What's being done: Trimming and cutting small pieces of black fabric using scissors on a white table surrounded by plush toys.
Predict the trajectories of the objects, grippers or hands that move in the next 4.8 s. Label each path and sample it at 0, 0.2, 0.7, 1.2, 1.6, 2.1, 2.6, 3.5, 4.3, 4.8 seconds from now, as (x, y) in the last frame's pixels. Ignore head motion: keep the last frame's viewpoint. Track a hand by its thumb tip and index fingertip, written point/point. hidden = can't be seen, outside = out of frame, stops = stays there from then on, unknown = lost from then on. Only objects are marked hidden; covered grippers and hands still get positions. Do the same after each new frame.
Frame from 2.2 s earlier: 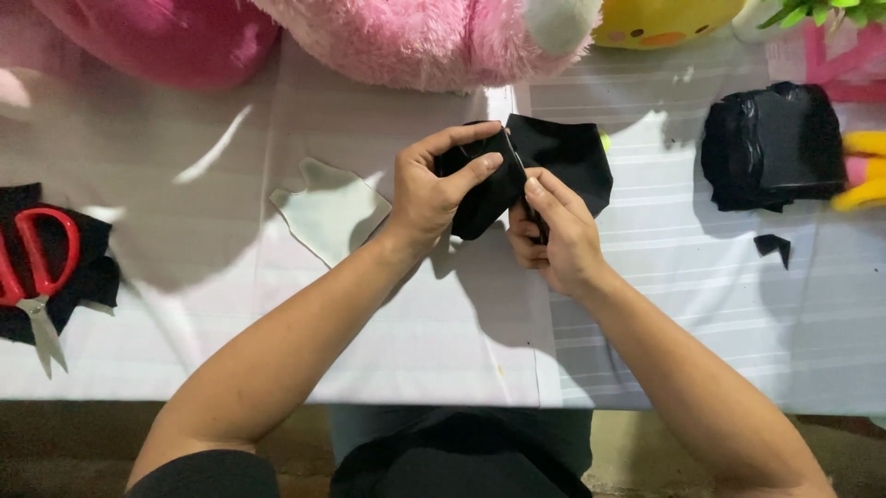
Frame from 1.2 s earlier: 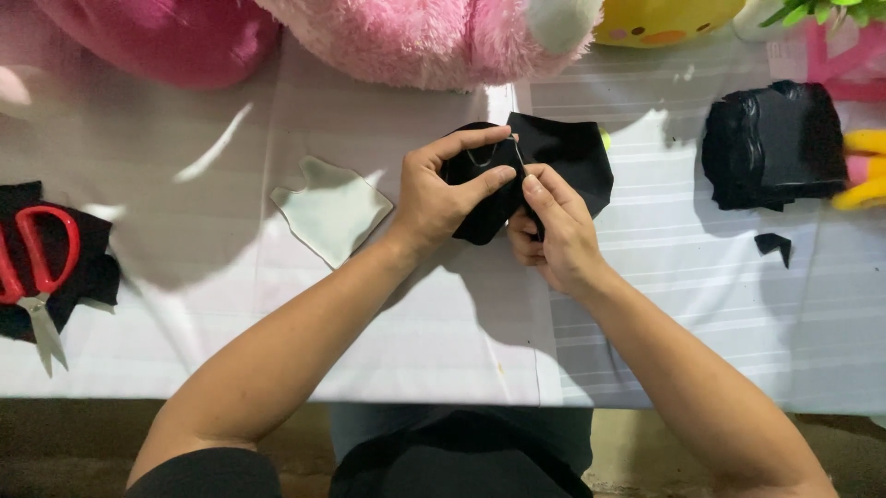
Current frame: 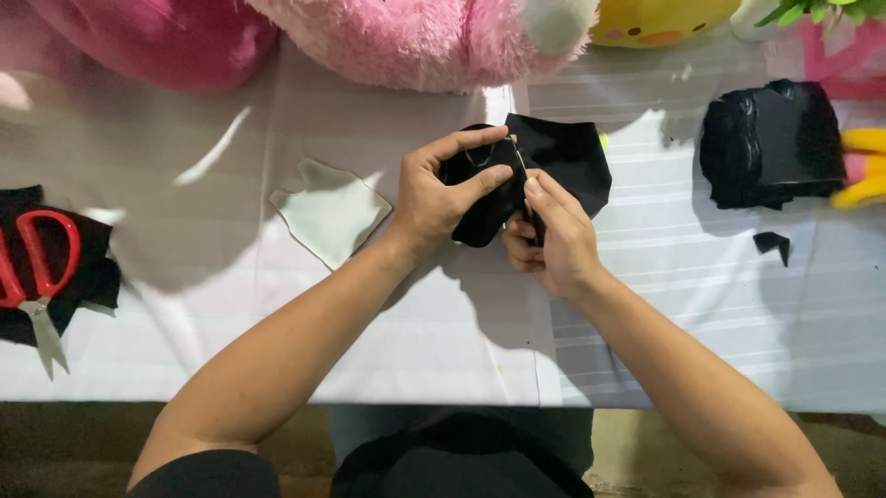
black fabric piece with chalk outline: (486, 192) (485, 188) (488, 190) (491, 180) (490, 180) (491, 181) (490, 188) (479, 181) (497, 211) (486, 217)
small black thread snips: (529, 191) (529, 191) (533, 191) (533, 191) (534, 192) (535, 192) (535, 188) (540, 190) (571, 176) (563, 178)
left hand: (513, 169)/(505, 128) (505, 156)/(502, 128) (514, 165)/(503, 123) (525, 177)/(516, 129) (523, 175)/(516, 129) (526, 178)/(517, 129) (520, 171)/(513, 126) (475, 133)/(490, 112) (502, 202)/(512, 136) (500, 194)/(523, 188)
right hand: (532, 182)/(506, 185) (533, 182)/(505, 182) (538, 182)/(504, 183) (538, 179)/(506, 180) (539, 178)/(506, 179) (540, 179)/(507, 177) (541, 176)/(516, 179) (515, 194)/(512, 205) (538, 171)/(534, 177) (536, 173)/(530, 184)

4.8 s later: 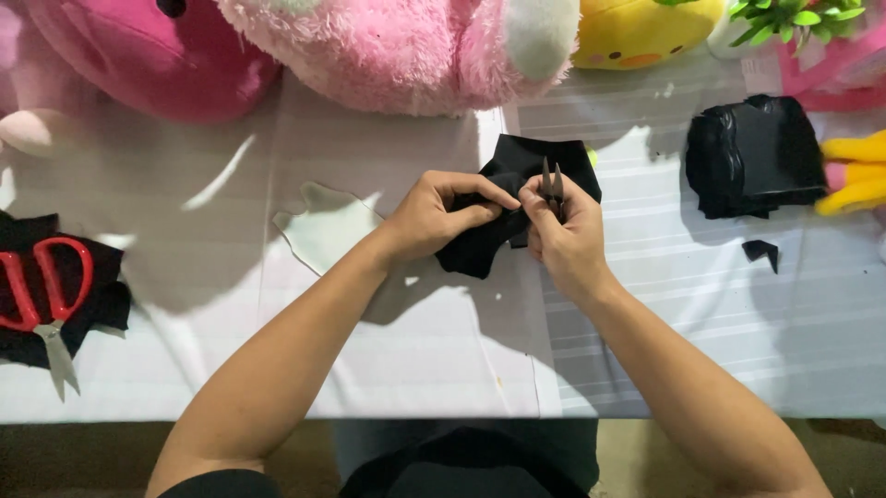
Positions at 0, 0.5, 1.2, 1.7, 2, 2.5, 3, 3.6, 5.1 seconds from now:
black fabric piece with chalk outline: (480, 232) (482, 236) (477, 227) (467, 209) (464, 227) (463, 232) (462, 235) (457, 237) (467, 232)
small black thread snips: (554, 194) (552, 194) (542, 194) (528, 204) (516, 221) (538, 205) (541, 204) (540, 206) (532, 199)
left hand: (493, 210)/(515, 204) (499, 218)/(521, 214) (490, 202)/(507, 184) (470, 179)/(487, 172) (472, 189)/(482, 172) (469, 193)/(485, 190) (468, 204)/(488, 203) (471, 209)/(486, 211) (465, 190)/(488, 192)
right hand: (528, 189)/(522, 199) (530, 195)/(522, 198) (554, 171)/(514, 184) (533, 189)/(505, 189) (492, 236)/(496, 232) (519, 203)/(509, 207) (516, 202)/(509, 205) (518, 204)/(509, 203) (536, 194)/(511, 186)

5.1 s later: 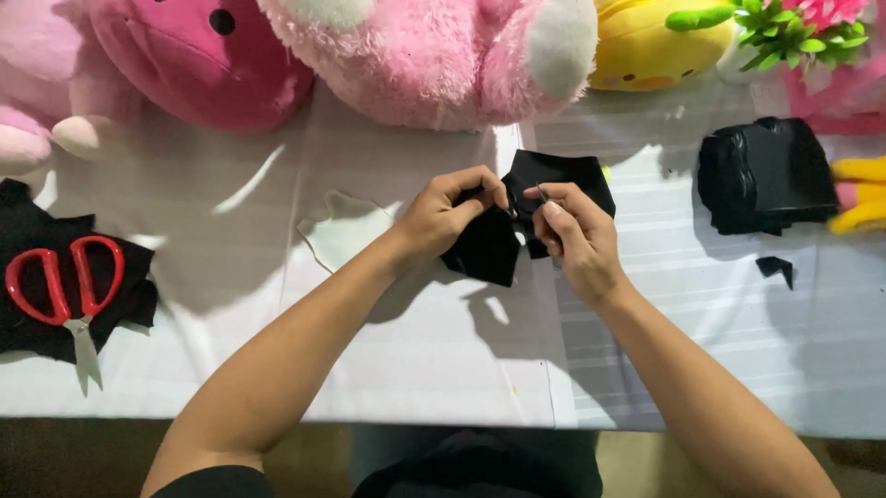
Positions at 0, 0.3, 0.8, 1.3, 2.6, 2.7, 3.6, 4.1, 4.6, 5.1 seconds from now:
small black thread snips: (548, 210) (552, 212) (559, 236) (528, 301) (544, 215) (544, 213) (530, 223) stops
left hand: (483, 200)/(506, 202) (486, 213)/(508, 219) (484, 218)/(508, 227) (491, 213)/(513, 222) (493, 213)/(508, 202) (495, 213)/(508, 199) (494, 211)/(509, 199) (495, 211)/(508, 195) (502, 220)/(512, 191) (504, 223)/(512, 191)
right hand: (552, 206)/(528, 197) (543, 207)/(531, 196) (570, 243)/(572, 242) (520, 308)/(529, 301) (554, 194)/(521, 211) (553, 196)/(519, 207) (538, 216)/(522, 219) (534, 218)/(520, 224) (527, 216)/(519, 225) (526, 214)/(519, 225)

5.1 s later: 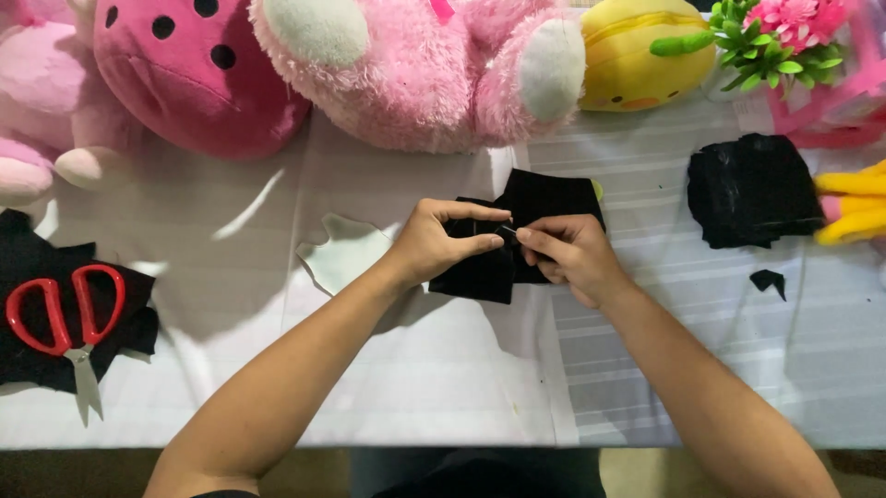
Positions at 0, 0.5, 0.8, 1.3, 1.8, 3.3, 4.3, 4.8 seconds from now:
black fabric piece with chalk outline: (478, 261) (477, 262) (477, 263) (476, 262) (477, 262) (507, 221) (510, 213) (507, 209)
small black thread snips: (522, 235) (521, 235) (522, 236) (520, 235) (536, 233) (573, 223) (577, 226) (571, 231)
left hand: (500, 241)/(507, 210) (501, 242)/(506, 210) (501, 242)/(506, 211) (500, 238)/(503, 203) (498, 255)/(510, 204) (531, 267)/(495, 262) (506, 235)/(487, 277) (521, 256)/(516, 265)
right hand: (520, 232)/(514, 242) (520, 232)/(515, 240) (520, 232)/(515, 239) (524, 231)/(520, 240) (512, 236)/(513, 236) (537, 224)/(539, 227) (553, 216)/(545, 218) (548, 224)/(535, 224)

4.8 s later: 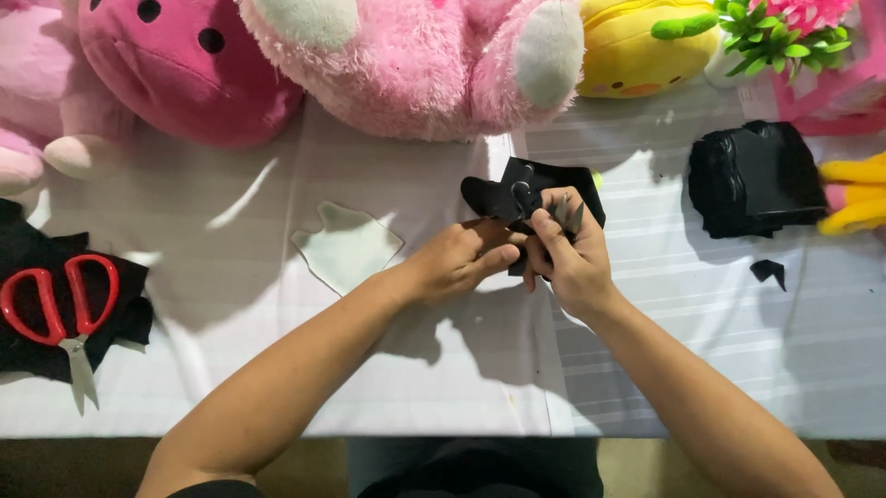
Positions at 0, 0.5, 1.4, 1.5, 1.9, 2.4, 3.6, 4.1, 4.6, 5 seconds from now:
black fabric piece with chalk outline: (503, 199) (496, 194) (490, 200) (489, 199) (474, 191) (473, 184) (477, 202) stops
small black thread snips: (568, 221) (560, 221) (560, 219) (558, 220) (545, 235) (521, 243) (519, 237) stops
left hand: (516, 247)/(512, 256) (481, 194)/(463, 156) (486, 219)/(499, 205) (489, 221)/(502, 206) (483, 200)/(489, 181) (488, 209)/(492, 186) (498, 217)/(496, 186) stops
right hand: (544, 214)/(532, 215) (532, 218)/(525, 223) (526, 215)/(522, 220) (522, 215)/(517, 218) (551, 218)/(506, 221) (527, 220)/(492, 242) (517, 221)/(495, 238) stops

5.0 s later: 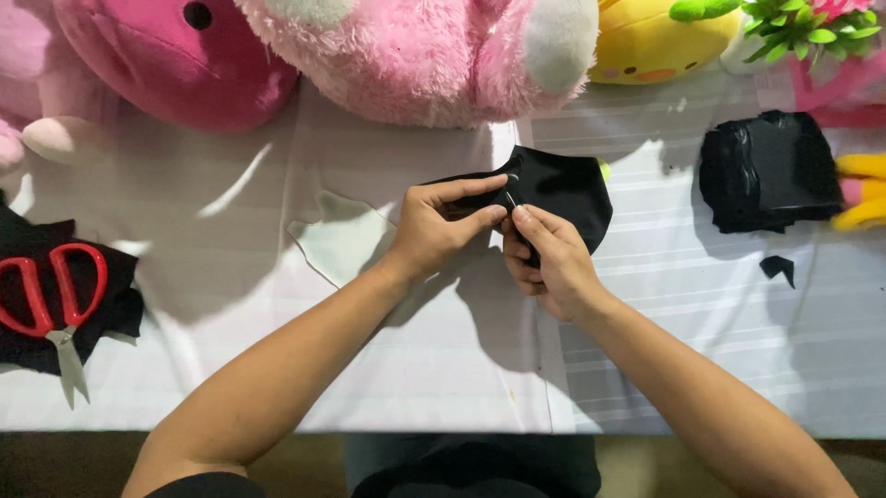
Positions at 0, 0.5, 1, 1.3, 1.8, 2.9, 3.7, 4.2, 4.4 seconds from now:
black fabric piece with chalk outline: (480, 196) (482, 195) (481, 193) (489, 191) (491, 200) (496, 206) (497, 214) (488, 220) (486, 216)
small black thread snips: (522, 227) (522, 226) (522, 227) (548, 214) (558, 209) (566, 211) (566, 209) (553, 210) (559, 212)
left hand: (502, 211)/(501, 175) (505, 213)/(503, 177) (504, 206)/(500, 169) (492, 192)/(493, 164) (495, 196)/(498, 157) (513, 223)/(513, 201) (490, 206)/(505, 208) (493, 213)/(507, 202) (493, 213)/(506, 193)
right hand: (519, 207)/(503, 230) (519, 207)/(506, 233) (519, 209)/(506, 231) (522, 205)/(518, 225) (535, 206)/(531, 220) (547, 203)/(534, 219) (539, 201)/(532, 219) (529, 206)/(524, 219) (573, 184)/(543, 188)

